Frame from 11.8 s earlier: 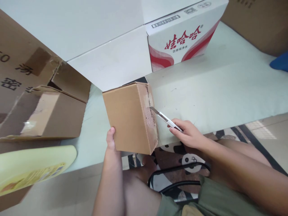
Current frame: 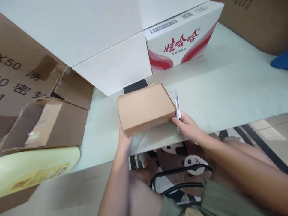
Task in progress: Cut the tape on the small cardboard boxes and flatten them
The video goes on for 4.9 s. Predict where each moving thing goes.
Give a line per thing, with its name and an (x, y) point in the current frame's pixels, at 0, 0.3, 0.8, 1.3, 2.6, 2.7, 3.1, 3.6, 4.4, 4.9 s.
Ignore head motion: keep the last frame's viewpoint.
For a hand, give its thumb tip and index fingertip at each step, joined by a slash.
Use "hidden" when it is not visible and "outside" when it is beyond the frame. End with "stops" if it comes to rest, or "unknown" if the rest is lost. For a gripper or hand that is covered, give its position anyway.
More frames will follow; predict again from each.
small brown cardboard box: (146, 109) (146, 108) (146, 108) (146, 109) (147, 109) (148, 108) (151, 104) (150, 101) (149, 106) (139, 99)
white utility knife: (178, 110) (178, 110) (178, 109) (178, 109) (178, 109) (179, 109) (182, 107) (182, 107) (182, 104) (181, 104)
left hand: (136, 124)/(128, 114) (136, 124)/(128, 115) (136, 125)/(127, 114) (136, 125)/(127, 115) (137, 127)/(126, 115) (135, 126)/(126, 115) (144, 129)/(129, 114) (140, 126)/(128, 115) (138, 124)/(121, 116) (114, 123)/(113, 119)
right hand: (172, 118)/(174, 120) (172, 118)/(173, 120) (172, 118)/(173, 120) (172, 118)/(173, 119) (171, 118)/(173, 120) (172, 117)/(173, 118) (175, 115)/(174, 115) (174, 118)/(178, 120) (177, 114)/(177, 114) (177, 114)/(176, 114)

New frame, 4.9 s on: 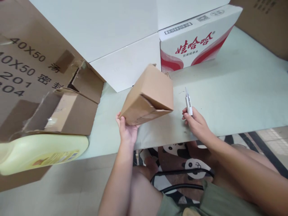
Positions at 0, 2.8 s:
white utility knife: (189, 104) (148, 131)
right hand: (184, 114)/(182, 114) (151, 135)/(146, 124)

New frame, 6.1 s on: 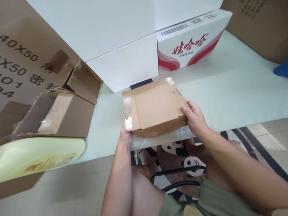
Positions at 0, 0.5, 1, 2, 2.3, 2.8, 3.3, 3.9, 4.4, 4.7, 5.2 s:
small brown cardboard box: (154, 108) (151, 131) (161, 141) (253, 57) outside (239, 37) stops
small taped cardboard box: (58, 116) (58, 116) (58, 116) (58, 116) (58, 116) (58, 116) (63, 118) (121, 119) (143, 127) (145, 131) (133, 132)
right hand: (183, 105)/(179, 102) (192, 98)/(179, 111) (171, 123)/(170, 119) unknown

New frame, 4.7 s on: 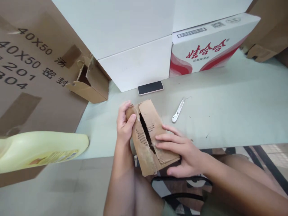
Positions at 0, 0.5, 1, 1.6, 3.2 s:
small taped cardboard box: (152, 138) (137, 135) (139, 124) (141, 112) hidden
left hand: (135, 115)/(133, 105) (113, 116)/(118, 111) unknown
right hand: (167, 173)/(156, 147) (169, 136)/(162, 128) unknown

